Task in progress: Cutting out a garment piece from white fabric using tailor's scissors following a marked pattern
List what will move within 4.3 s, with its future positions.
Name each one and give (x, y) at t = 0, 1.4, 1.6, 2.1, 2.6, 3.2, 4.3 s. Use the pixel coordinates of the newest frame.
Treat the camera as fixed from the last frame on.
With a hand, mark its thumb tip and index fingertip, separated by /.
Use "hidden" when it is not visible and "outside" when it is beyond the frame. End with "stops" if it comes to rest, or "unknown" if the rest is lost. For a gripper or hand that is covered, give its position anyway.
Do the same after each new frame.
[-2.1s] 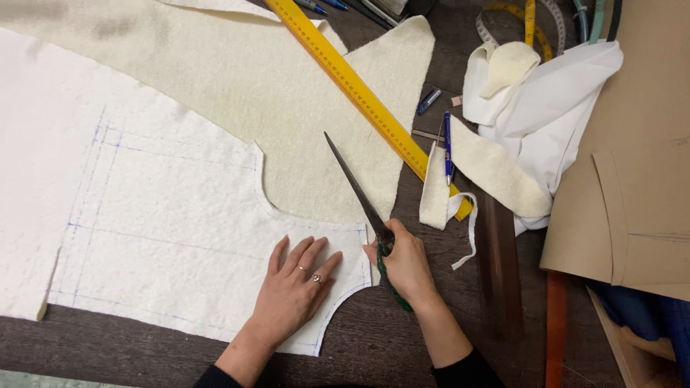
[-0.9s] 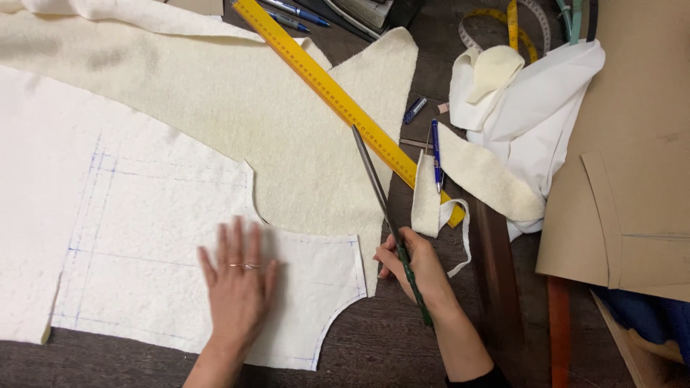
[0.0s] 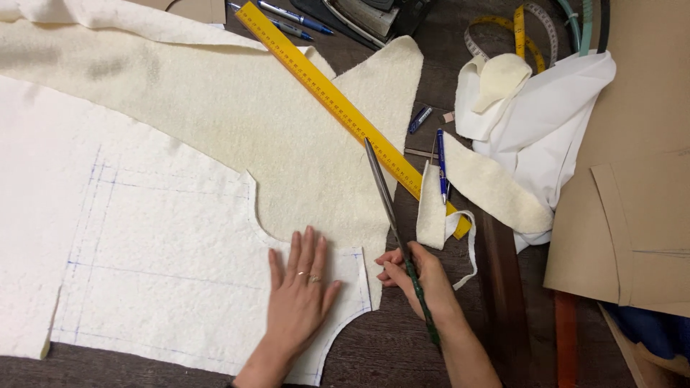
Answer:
green-handled tailor's scissors: (402, 245) (372, 246) stops
left hand: (342, 282)/(324, 237) (291, 278)/(294, 252) (250, 239)/(219, 202) (260, 240)/(240, 200) (241, 290)/(225, 251) (263, 261)/(239, 223) (332, 303)/(315, 256)
right hand: (384, 263)/(391, 266) (356, 262)/(363, 264) (356, 261)/(363, 265) (356, 260)/(365, 263) (350, 266)/(358, 262) (351, 264)/(359, 263) (351, 260)/(361, 263)

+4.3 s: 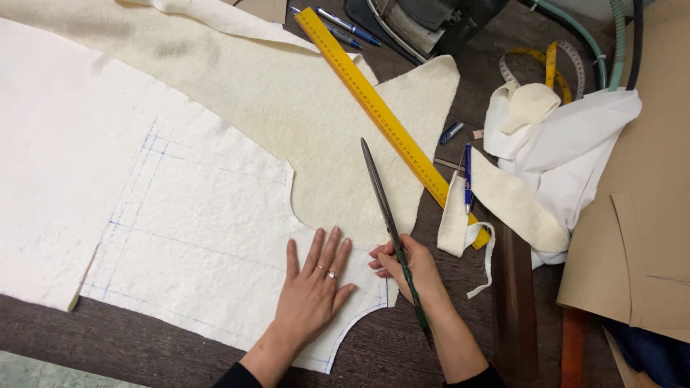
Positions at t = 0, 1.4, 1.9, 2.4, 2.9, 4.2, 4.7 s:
green-handled tailor's scissors: (397, 244) (404, 254) (406, 244) (391, 243) (389, 241) (383, 243) (383, 243)
left hand: (359, 288)/(351, 240) (363, 289)/(360, 244) (363, 288)/(360, 243) (314, 228)/(292, 185) (311, 214)/(288, 174) (153, 304)/(101, 274) (136, 294)/(89, 256)
right hand: (378, 252)/(387, 256) (386, 268)/(393, 272) (384, 258)/(388, 258) (372, 252)/(379, 258) (371, 252)/(378, 257) (366, 261)/(372, 262) (365, 254)/(367, 260)

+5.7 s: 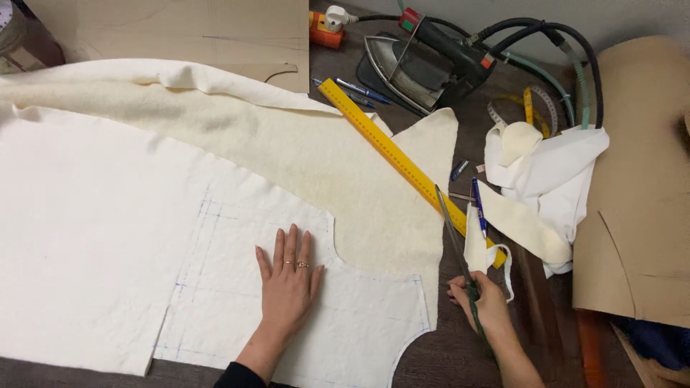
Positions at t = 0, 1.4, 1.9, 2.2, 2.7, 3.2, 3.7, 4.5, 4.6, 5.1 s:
green-handled tailor's scissors: (465, 272) (528, 322) (533, 302) (522, 306) (503, 292) (485, 286) (474, 280) (450, 270) (439, 274) (513, 201)
large folded white fabric with pattern marks: (210, 189) (210, 189) (246, 205) (243, 205) (238, 206) stops
small tapered cream fabric scrap: hidden hidden hidden hidden hidden hidden (406, 265) (421, 291) (420, 297) (493, 207)
left hand: (322, 267)/(307, 233) (399, 304)/(398, 286) (430, 262)/(432, 261) (419, 259)/(421, 263) (409, 258)/(395, 242) (413, 261)/(403, 246) (415, 262)/(407, 247) (419, 282)/(424, 267) (421, 289)/(421, 270) (314, 265)/(301, 240)
right hand: (452, 284)/(456, 287) (524, 334)/(538, 344) (531, 314)/(530, 331) (525, 321)/(525, 331) (506, 303)/(494, 311) (489, 294)/(483, 307) (479, 287)/(476, 302) (436, 293)/(447, 287) (427, 294)/(434, 288) (502, 225)/(507, 215)

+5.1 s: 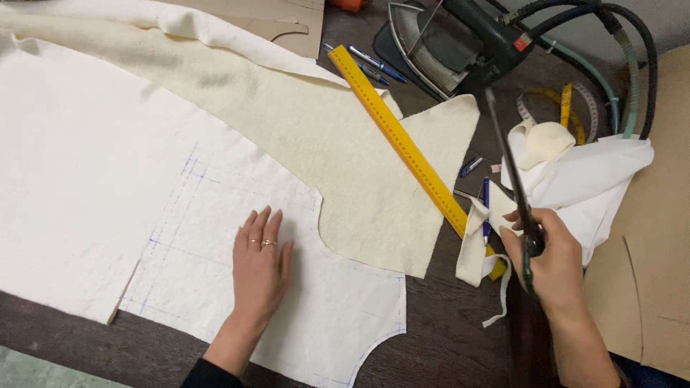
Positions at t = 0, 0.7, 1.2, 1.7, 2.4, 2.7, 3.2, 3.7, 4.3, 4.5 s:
green-handled tailor's scissors: (522, 207) (437, 266) (437, 257) (428, 250) (419, 270) (416, 251) (399, 224) (357, 218) (301, 225) (333, 214)
large folded white fabric with pattern marks: (221, 167) (221, 167) (221, 169) (221, 171) (199, 161) stops
small tapered cream fabric scrap: (500, 211) (478, 208) stops
left hand: (289, 241)/(278, 212) (327, 247)/(313, 210) (327, 248)/(312, 211) (325, 250)/(311, 212) (326, 249)/(311, 212) (326, 249)/(310, 211) (326, 249)/(311, 213) (242, 243)/(219, 211) (228, 256)/(201, 226) (227, 257)/(201, 226)
right hand: (504, 232)/(512, 221) (420, 280)/(429, 282) (422, 268)/(429, 274) (417, 268)/(427, 272) (404, 284)/(412, 285) (406, 266)/(407, 266) (383, 237)/(387, 236) (339, 234)/(344, 234) (283, 237)/(288, 234) (315, 226)/(322, 224)

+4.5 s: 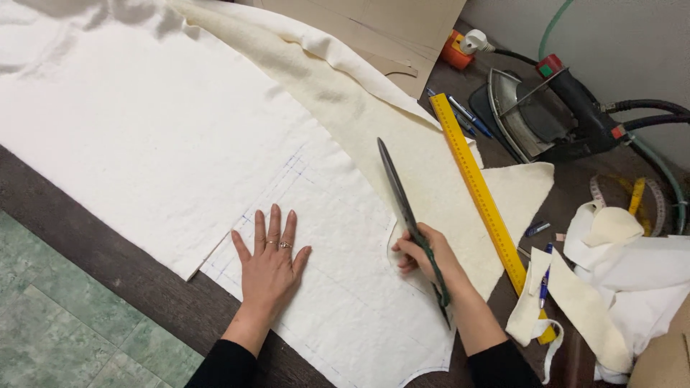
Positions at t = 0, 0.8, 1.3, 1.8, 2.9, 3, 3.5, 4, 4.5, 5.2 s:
green-handled tailor's scissors: (415, 234) (452, 240) (448, 240) (447, 245) (451, 238) (451, 238) (452, 240) (453, 236) (452, 237) (471, 283)
left hand: (310, 247)/(294, 213) (312, 246)/(295, 212) (309, 246)/(292, 212) (306, 248)/(287, 210) (365, 258)/(360, 214) (383, 260)/(382, 219) (385, 251)/(380, 211) (380, 239)/(388, 218) stops
right hand: (397, 241)/(401, 241) (435, 254)/(445, 253) (430, 256)/(444, 255) (430, 253)/(441, 256) (440, 251)/(449, 250) (439, 249)/(447, 250) (439, 250)/(448, 250) (439, 247)/(451, 250) (440, 250)/(450, 250) (464, 284)/(469, 278)

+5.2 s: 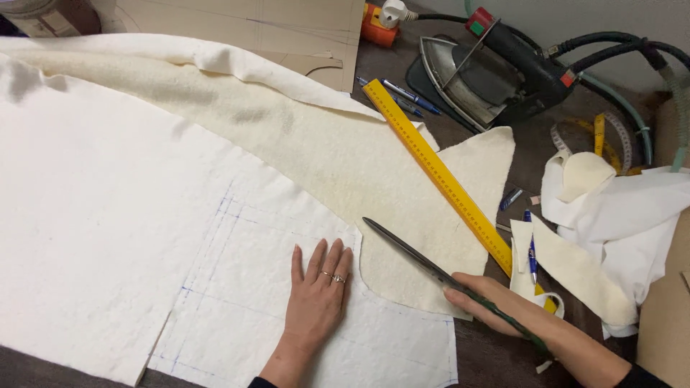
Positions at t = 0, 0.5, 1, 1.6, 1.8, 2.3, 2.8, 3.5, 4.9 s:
green-handled tailor's scissors: (457, 286) (469, 319) (474, 314) (464, 292) (459, 284) (460, 276) (448, 264) (440, 265) (439, 264)
right hand: (450, 293)/(454, 277) (465, 325)/(477, 350) (487, 329)/(474, 315) (458, 299)/(469, 317) (457, 292)/(450, 281) (458, 290)/(453, 269) (446, 282)/(460, 281) (439, 281)/(454, 281) (431, 277)/(453, 278)

